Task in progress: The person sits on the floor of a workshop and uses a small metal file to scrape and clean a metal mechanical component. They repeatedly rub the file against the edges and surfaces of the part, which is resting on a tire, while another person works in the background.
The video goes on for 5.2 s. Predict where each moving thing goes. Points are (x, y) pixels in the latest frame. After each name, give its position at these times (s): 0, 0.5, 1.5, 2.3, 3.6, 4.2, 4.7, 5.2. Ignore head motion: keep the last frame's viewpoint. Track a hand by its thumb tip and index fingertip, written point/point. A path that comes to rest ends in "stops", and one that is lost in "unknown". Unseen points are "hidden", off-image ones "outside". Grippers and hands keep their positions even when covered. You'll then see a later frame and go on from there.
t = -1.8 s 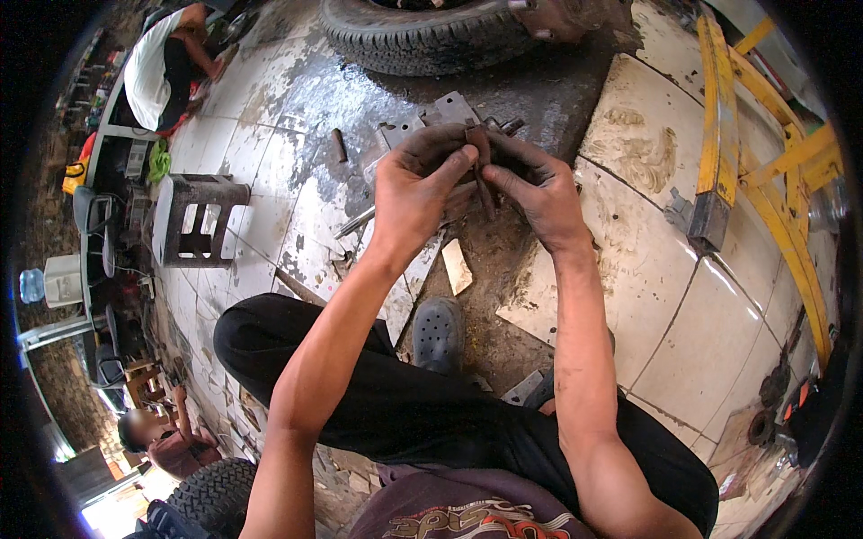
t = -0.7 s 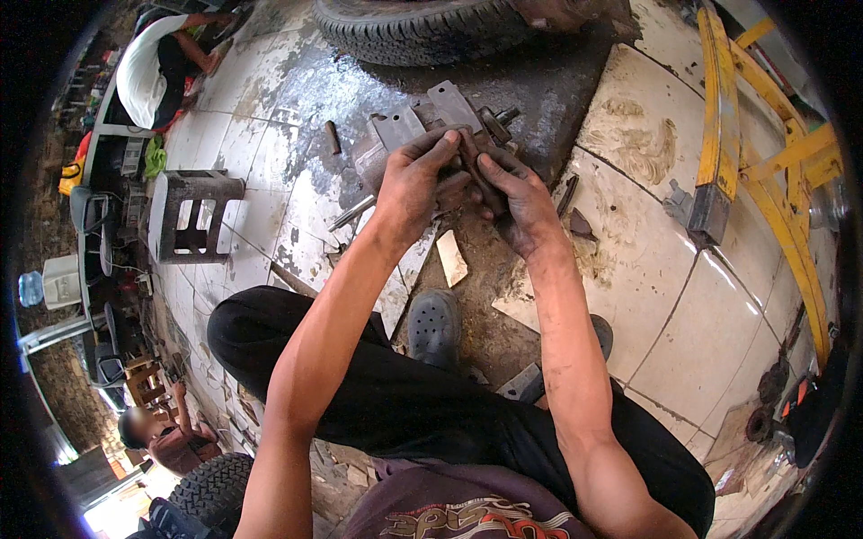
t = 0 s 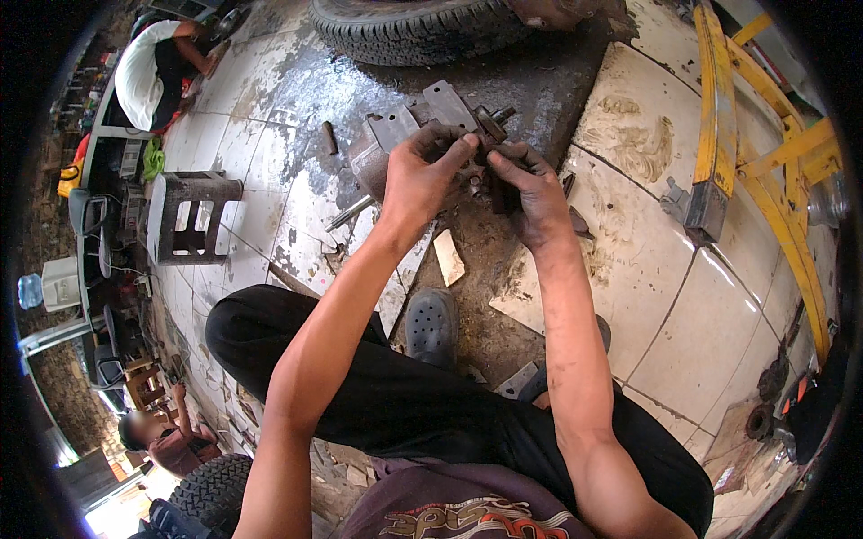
small brown abrasive strip (file or folded sandpaper): (495, 175) (484, 165) (491, 149) (496, 184) (490, 187) (486, 205) (485, 203) (490, 196)
left hand: (472, 138)/(472, 138) (472, 152)/(466, 147) (487, 137)/(479, 122) (415, 130)/(385, 109) stops
right hand: (494, 154)/(495, 150) (478, 163)/(482, 162) (499, 151)/(498, 136) (486, 183)/(493, 176) (487, 188)/(488, 182) (485, 193)/(487, 183) (477, 196)/(482, 179) (479, 202)/(489, 165)

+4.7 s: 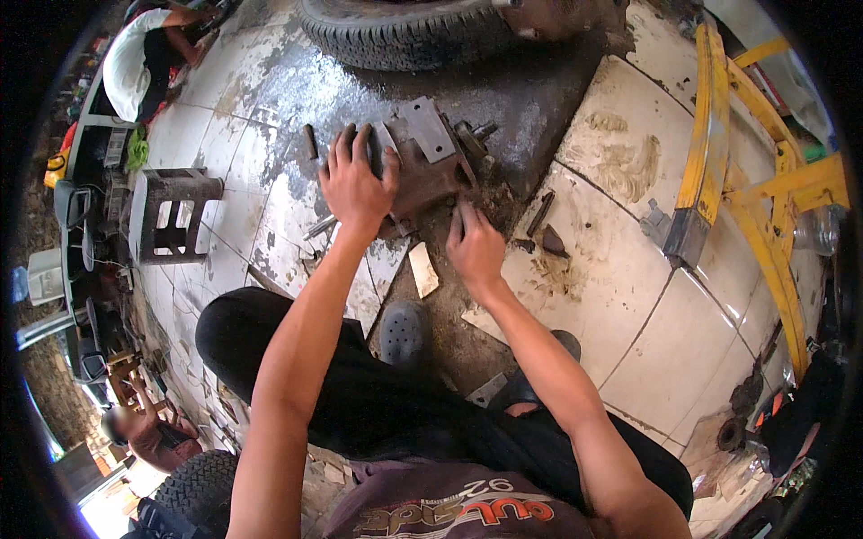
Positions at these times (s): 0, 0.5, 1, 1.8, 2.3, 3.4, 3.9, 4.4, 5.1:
small brown abrasive strip (file or folded sandpaper): (461, 220) (467, 213) (462, 194) (461, 203) (460, 205) (461, 198) (463, 198) (466, 229) (468, 204)
right hand: (454, 213)/(460, 195) (456, 219)/(467, 181) (460, 224)/(464, 189) (460, 224)/(472, 181) (455, 221)/(464, 186) (459, 221)/(468, 184) (457, 217)/(468, 178) (466, 240)/(460, 223) (462, 201)/(467, 192)

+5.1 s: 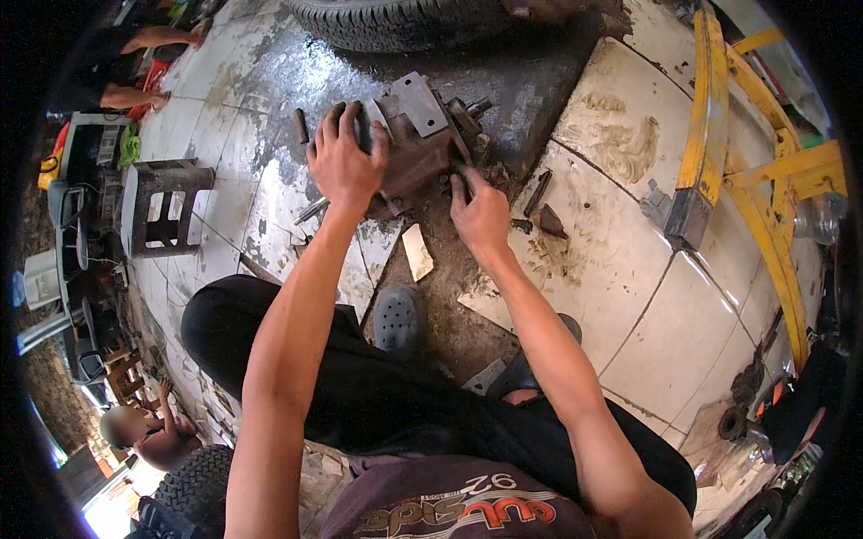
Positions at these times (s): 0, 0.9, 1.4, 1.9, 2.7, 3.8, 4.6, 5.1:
right hand: (456, 181)/(461, 173) (456, 179)/(458, 168) (454, 177)/(457, 169) (452, 174)/(457, 171) (446, 205)/(455, 166) (452, 204)/(459, 166) stops

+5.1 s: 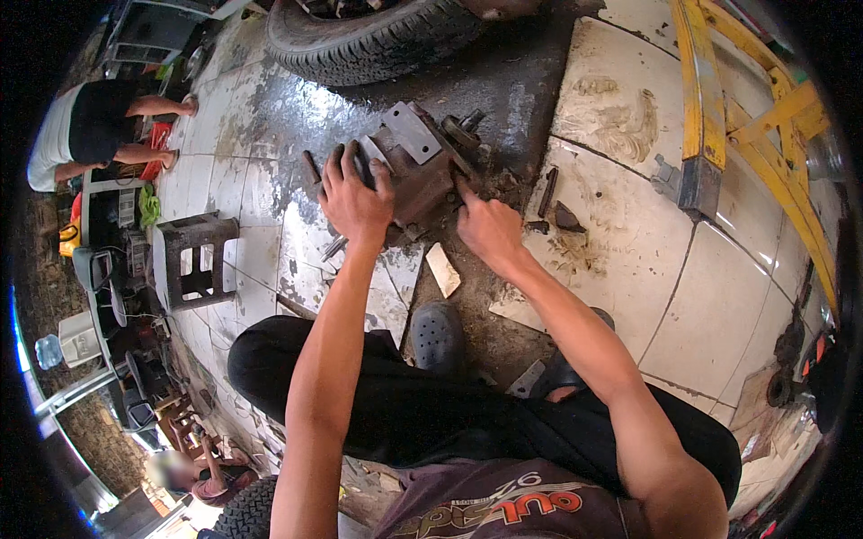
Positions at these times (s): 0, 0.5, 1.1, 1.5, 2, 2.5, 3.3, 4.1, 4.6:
small brown abrasive strip (file or folded sandpaper): (458, 195) (467, 204) (470, 198) (495, 184) (472, 200) stops
right hand: (468, 214)/(464, 181) (463, 213)/(463, 187) (471, 208)/(466, 180) (499, 192)/(486, 174) (465, 197)/(469, 188) (467, 198)/(470, 183) stops

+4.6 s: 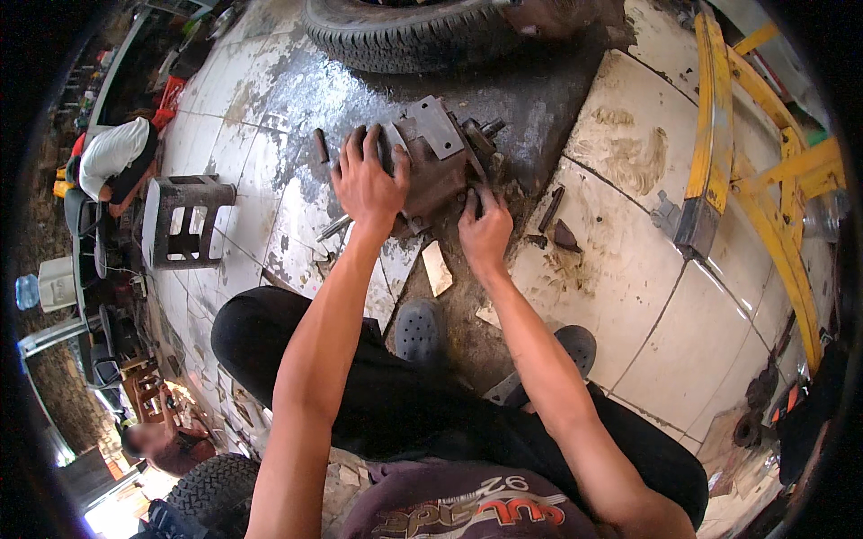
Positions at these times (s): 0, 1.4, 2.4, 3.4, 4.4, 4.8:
left hand: (397, 150)/(373, 127) (402, 149)/(374, 128) (409, 130)/(390, 127) (421, 137)/(410, 126) (421, 135)/(408, 128) (421, 133)/(402, 127)
right hand: (472, 199)/(476, 186) (476, 208)/(477, 187) (476, 216)/(484, 193) (482, 220)/(488, 194) (480, 222)/(488, 198) (468, 219)/(483, 197)

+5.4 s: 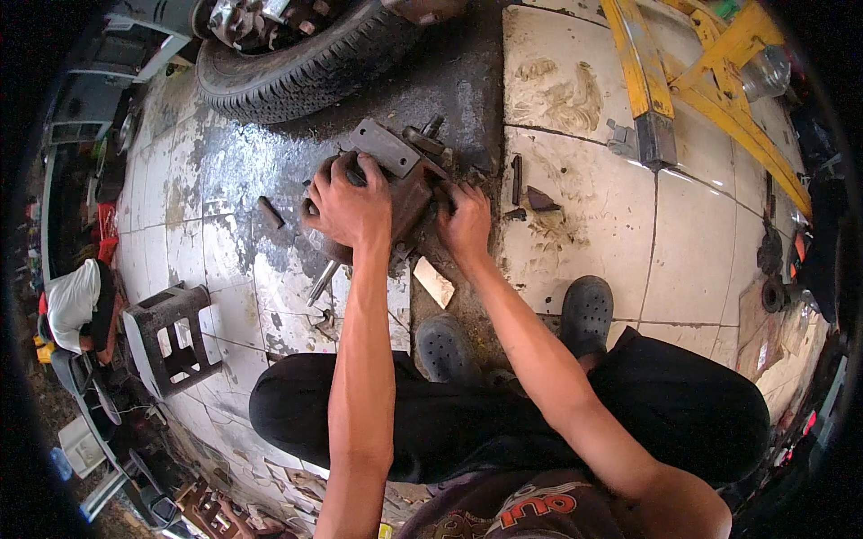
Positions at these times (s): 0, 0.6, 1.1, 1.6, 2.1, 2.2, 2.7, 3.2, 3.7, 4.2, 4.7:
small brown abrasive strip (file or folded sandpaper): (446, 201) (450, 212) (447, 211) (450, 214) (538, 141) (529, 142) (527, 146) (528, 156) (524, 162) (472, 191) (450, 209)
left hand: (362, 159)/(344, 159) (361, 160)/(343, 160) (364, 161)/(344, 161) (363, 159)/(343, 161) (455, 225)/(421, 197) (454, 232)/(418, 185) (474, 250)/(445, 195) (493, 221)/(435, 193) (478, 230)/(439, 204) (410, 229)/(385, 248) (373, 183)/(312, 164)
right hand: (443, 201)/(444, 180) (449, 217)/(447, 192) (451, 217)/(448, 190) (451, 216)/(449, 195) (521, 130)/(514, 134) (516, 130)/(506, 135) (513, 128)/(501, 131) (513, 141)/(505, 143) (506, 147)/(499, 148) (455, 197)/(452, 187) (442, 206)/(445, 192)

